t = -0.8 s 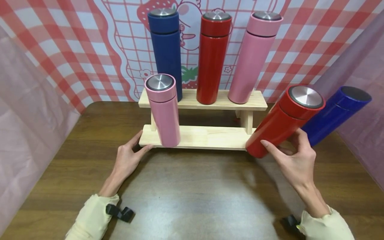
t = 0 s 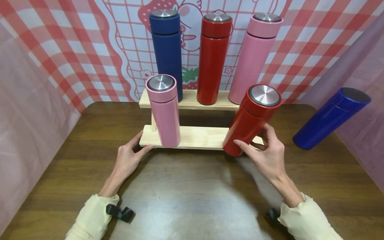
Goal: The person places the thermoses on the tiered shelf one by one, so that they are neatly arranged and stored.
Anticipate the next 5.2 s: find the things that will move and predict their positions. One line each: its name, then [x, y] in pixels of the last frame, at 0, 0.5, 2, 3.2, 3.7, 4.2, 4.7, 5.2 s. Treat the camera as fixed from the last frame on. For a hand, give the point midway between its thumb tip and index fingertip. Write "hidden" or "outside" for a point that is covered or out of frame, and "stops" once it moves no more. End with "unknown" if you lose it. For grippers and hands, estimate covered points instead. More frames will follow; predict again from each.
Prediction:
red thermos with silver lid: [251, 121] [235, 119] [213, 115] stops
right hand: [247, 133] [235, 131] [215, 125] [249, 132] [269, 136] [288, 139] [311, 141] [327, 139]

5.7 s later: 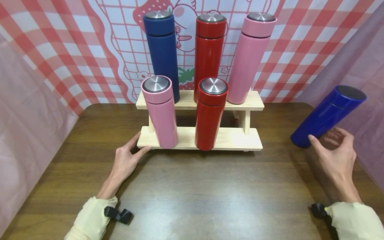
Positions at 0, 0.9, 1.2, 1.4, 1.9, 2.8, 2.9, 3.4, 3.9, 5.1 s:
glossy royal blue thermos: [328, 117] [328, 117] [327, 116] [327, 116] [327, 116] [328, 118] [329, 119] [329, 123] [324, 124] [308, 116]
right hand: [324, 131] [325, 123] [325, 121] [324, 121] [324, 120] [325, 122] [326, 123] [324, 128] [318, 130] [301, 126]

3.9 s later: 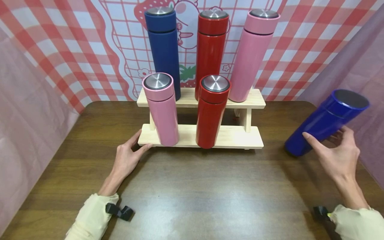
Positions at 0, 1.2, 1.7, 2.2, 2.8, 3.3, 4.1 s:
glossy royal blue thermos: [326, 123] [311, 115] [297, 112] [280, 112] [266, 111] [259, 111] hidden
right hand: [319, 129] [303, 124] [290, 122] [275, 121] [263, 120] [258, 119] unknown

